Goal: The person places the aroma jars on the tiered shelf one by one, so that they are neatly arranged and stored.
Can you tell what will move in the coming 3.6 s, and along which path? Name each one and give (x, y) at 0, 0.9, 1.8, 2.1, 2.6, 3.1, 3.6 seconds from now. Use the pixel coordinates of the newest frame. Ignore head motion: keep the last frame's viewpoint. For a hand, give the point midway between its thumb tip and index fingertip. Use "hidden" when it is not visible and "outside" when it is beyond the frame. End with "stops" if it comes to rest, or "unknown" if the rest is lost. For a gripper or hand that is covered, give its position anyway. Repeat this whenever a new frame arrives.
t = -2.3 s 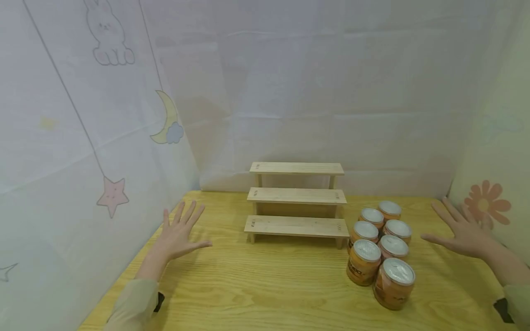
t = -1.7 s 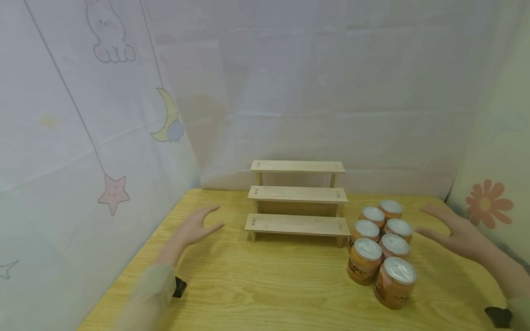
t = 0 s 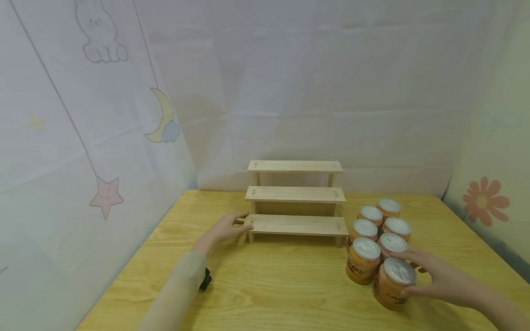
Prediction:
orange jar with silver lid: (394, 283) (396, 285) (402, 256) (391, 234) (367, 204) (346, 177) (319, 157)
right hand: (388, 273) (389, 277) (394, 246) (382, 223) (361, 193) (340, 164) (312, 145)

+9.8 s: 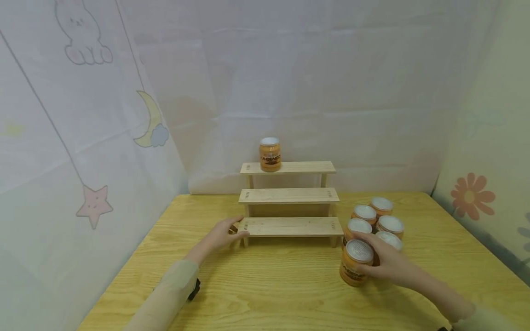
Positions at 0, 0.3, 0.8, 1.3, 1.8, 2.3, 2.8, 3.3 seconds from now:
orange jar with silver lid: (356, 263) (357, 265) (355, 267) (356, 269) (358, 239) (352, 205) (335, 175) (320, 155)
right hand: (346, 249) (346, 254) (343, 257) (345, 258) (351, 228) (345, 194) (328, 163) (313, 145)

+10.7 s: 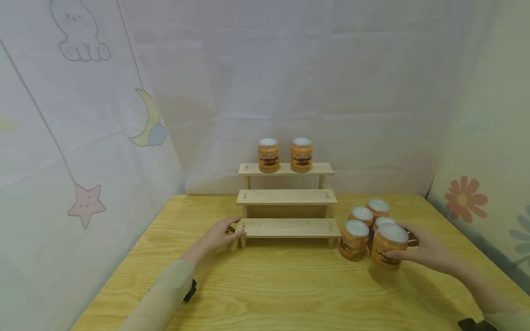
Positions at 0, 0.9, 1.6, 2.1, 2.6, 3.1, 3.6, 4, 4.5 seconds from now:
orange jar with silver lid: (388, 247) (345, 199) (297, 184) (274, 185) (268, 185) stops
right hand: (382, 239) (338, 190) (290, 174) (267, 177) (260, 177) (261, 176) (262, 176) (278, 176) (308, 186)

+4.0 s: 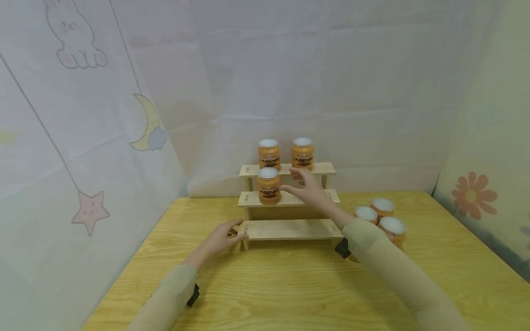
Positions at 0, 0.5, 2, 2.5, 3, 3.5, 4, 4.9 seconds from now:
orange jar with silver lid: (358, 241) (358, 241) (358, 243) (362, 250) (362, 250) (365, 252) (366, 253) (356, 218)
right hand: (278, 178) (309, 187) (350, 232) (354, 240) (354, 236) (353, 239) (356, 240) (350, 204)

